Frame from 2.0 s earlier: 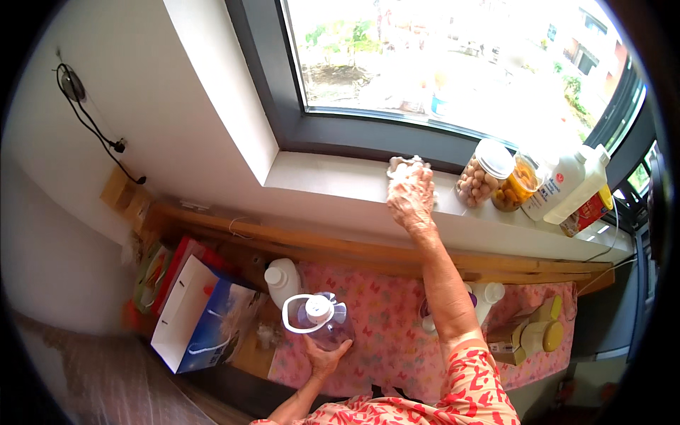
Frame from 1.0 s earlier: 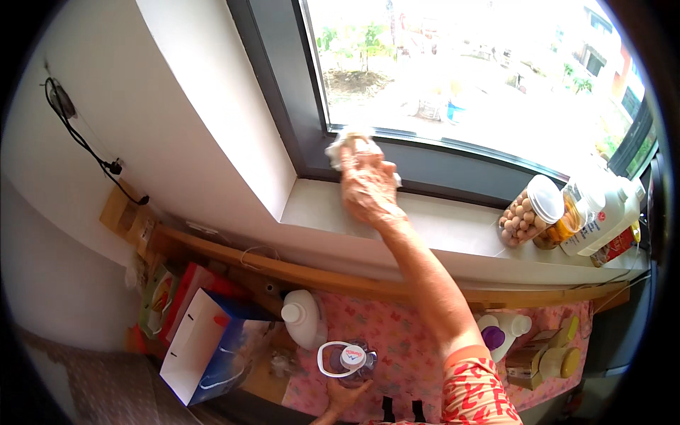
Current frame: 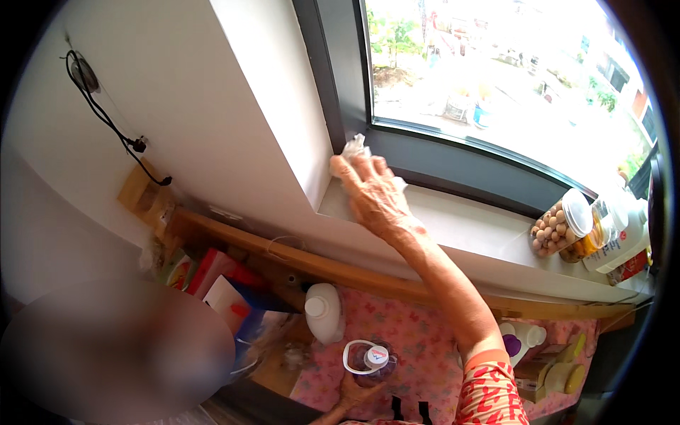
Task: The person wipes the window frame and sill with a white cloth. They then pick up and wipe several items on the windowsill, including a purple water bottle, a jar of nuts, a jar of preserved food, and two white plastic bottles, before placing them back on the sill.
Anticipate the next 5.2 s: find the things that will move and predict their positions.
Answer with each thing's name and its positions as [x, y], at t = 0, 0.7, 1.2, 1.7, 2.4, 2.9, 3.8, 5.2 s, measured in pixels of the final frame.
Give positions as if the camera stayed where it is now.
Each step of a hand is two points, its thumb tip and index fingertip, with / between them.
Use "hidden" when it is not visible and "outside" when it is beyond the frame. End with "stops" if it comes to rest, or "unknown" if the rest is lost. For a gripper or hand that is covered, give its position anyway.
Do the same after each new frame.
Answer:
white cloth: [359, 154] [320, 73] [344, 166] [403, 219] [496, 222] [481, 216] [481, 228] [550, 356]
purple water bottle: [375, 363] [374, 365] [373, 367] [374, 371] [378, 372] [325, 353] [365, 126] [368, 136]
left hand: [380, 381]/[367, 364] [383, 384]/[368, 362] [382, 385]/[364, 363] [382, 394]/[362, 368] [386, 398]/[370, 372] [367, 390]/[334, 346] [399, 150]/[328, 105] [558, 242]/[543, 202]
right hand: [360, 193]/[344, 159] [331, 97]/[315, 69] [351, 180]/[333, 168] [410, 218]/[401, 208] [486, 243]/[492, 220] [475, 236]/[477, 215] [474, 243]/[480, 220] [560, 345]/[558, 339]

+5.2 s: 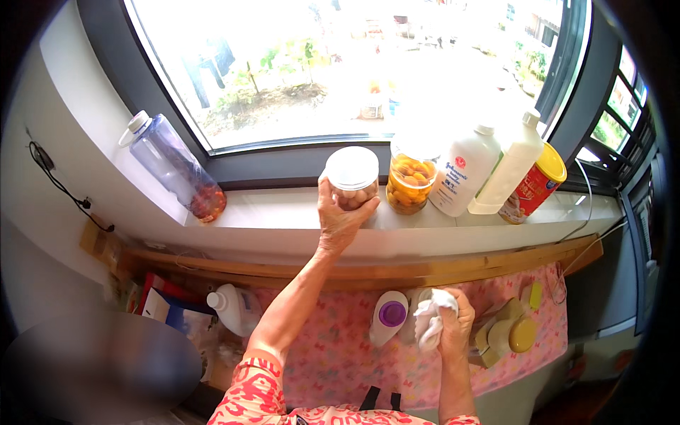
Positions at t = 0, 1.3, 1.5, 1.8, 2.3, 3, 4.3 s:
white cloth: [431, 317] [321, 372] [325, 361] [335, 352] [330, 378] [377, 355] [349, 366]
jar of nuts with white lid: [352, 181] [322, 361] [334, 382] [343, 382] [346, 387] [342, 369] [309, 360]
left hand: [378, 197]/[342, 166] [351, 377]/[321, 326] [362, 391]/[341, 353] [365, 393]/[351, 349] [369, 392]/[358, 364] [363, 390]/[342, 340] [313, 397]/[323, 334]
right hand: [441, 303]/[440, 297] [330, 395]/[314, 384] [337, 373]/[319, 359] [343, 360]/[338, 351] [339, 390]/[342, 380] [390, 361]/[385, 325] [343, 369]/[355, 339]

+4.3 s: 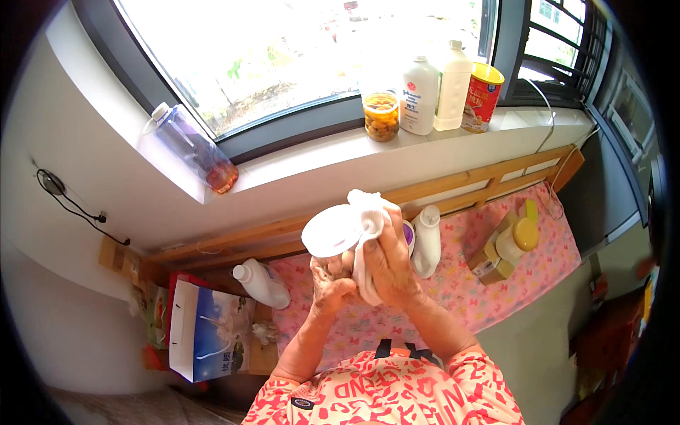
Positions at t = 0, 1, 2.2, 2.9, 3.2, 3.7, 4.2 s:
white cloth: [369, 234] [360, 240] [354, 215] [380, 265] [365, 250] [387, 217] [368, 220]
jar of nuts with white lid: [336, 244] [313, 231] [331, 241] [345, 251] [327, 239] [330, 234] [363, 255]
left hand: [348, 290]/[342, 234] [320, 257]/[323, 227] [353, 279]/[343, 237] [364, 280]/[331, 216] [346, 257]/[321, 228] [353, 250]/[308, 220] [378, 270]/[344, 234]
right hand: [364, 238]/[365, 207] [379, 229]/[358, 220] [349, 238]/[341, 205] [368, 222]/[344, 229] [366, 232]/[350, 234] [383, 238]/[382, 225] [369, 233]/[365, 213]

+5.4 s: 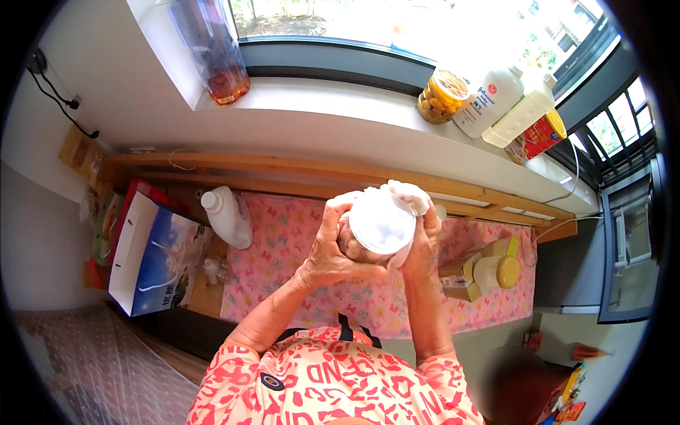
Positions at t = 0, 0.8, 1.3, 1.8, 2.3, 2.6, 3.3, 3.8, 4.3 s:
white cloth: [407, 202] [386, 197] [349, 191] [361, 223] [353, 257] [363, 205] [342, 231] [356, 227] [383, 236]
jar of nuts with white lid: [376, 227] [347, 215] [345, 239] [331, 208] [313, 188] [324, 189] [282, 88] [265, 65] [272, 61]
left hand: [387, 272]/[358, 202] [342, 232]/[342, 204] [342, 268]/[351, 222] [327, 231]/[336, 214] [305, 203]/[304, 187] [325, 216]/[337, 216] [313, 108]/[267, 83] [283, 71]/[239, 60] [363, 96]/[321, 62]
right hand: [408, 208]/[403, 188] [387, 205]/[391, 186] [365, 208]/[347, 202] [381, 209]/[360, 200] [367, 239]/[357, 233] [359, 222]/[370, 194] [354, 215]/[339, 212] [360, 219]/[352, 212] [387, 232]/[382, 225]

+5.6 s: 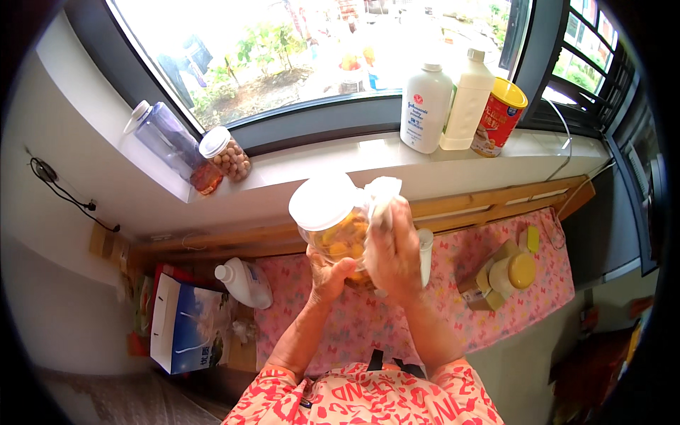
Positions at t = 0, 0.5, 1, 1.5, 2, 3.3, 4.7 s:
white cloth: [381, 199] [355, 249] [387, 199] [366, 266] [385, 254] [372, 275] [365, 251]
jar of orange preserved food: [336, 228] [338, 244] [362, 261] [345, 246] [368, 269] [371, 286] [336, 260]
left hand: [352, 262]/[341, 219] [364, 271]/[347, 233] [371, 298]/[356, 242] [365, 281]/[345, 233] [383, 304]/[361, 242] [383, 310]/[368, 259] [326, 291]/[329, 239]
right hand: [373, 218]/[380, 190] [357, 274]/[364, 253] [395, 214]/[384, 201] [363, 280]/[360, 265] [401, 273]/[387, 259] [371, 253]/[366, 257] [364, 248]/[360, 219]

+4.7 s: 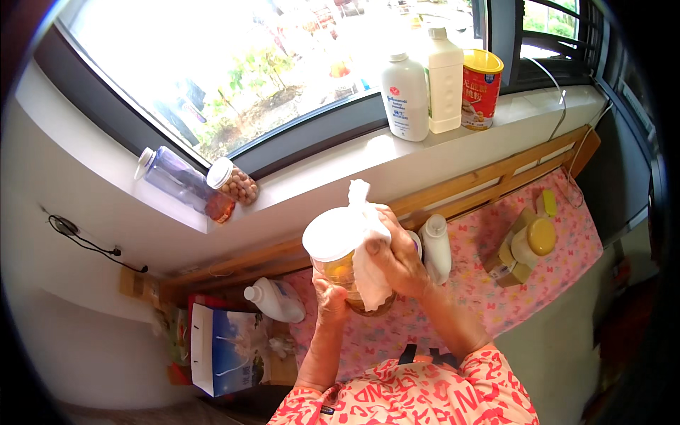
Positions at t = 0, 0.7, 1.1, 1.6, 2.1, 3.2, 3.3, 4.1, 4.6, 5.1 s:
white cloth: [369, 244] [366, 246] [384, 223] [400, 264] [406, 258] [371, 224] [371, 224] [373, 237] [379, 253] [365, 247]
jar of orange preserved food: [345, 259] [352, 287] [346, 265] [337, 247] [337, 241] [360, 270] [359, 267] [341, 259] [326, 252] [337, 257]
left hand: [340, 290]/[339, 241] [314, 305]/[347, 250] [317, 294]/[349, 241] [313, 279]/[332, 230] [355, 259]/[326, 224] [364, 296]/[355, 242] [363, 294]/[355, 241] [346, 292]/[340, 241] [326, 272]/[324, 232] [350, 281]/[336, 243]
right hand: [366, 242]/[359, 216] [372, 269]/[331, 243] [378, 241]/[361, 231] [389, 273]/[387, 252] [393, 277]/[406, 238] [381, 234]/[351, 220] [382, 240]/[355, 216] [373, 229]/[351, 225] [379, 274]/[377, 249] [363, 238]/[353, 219]

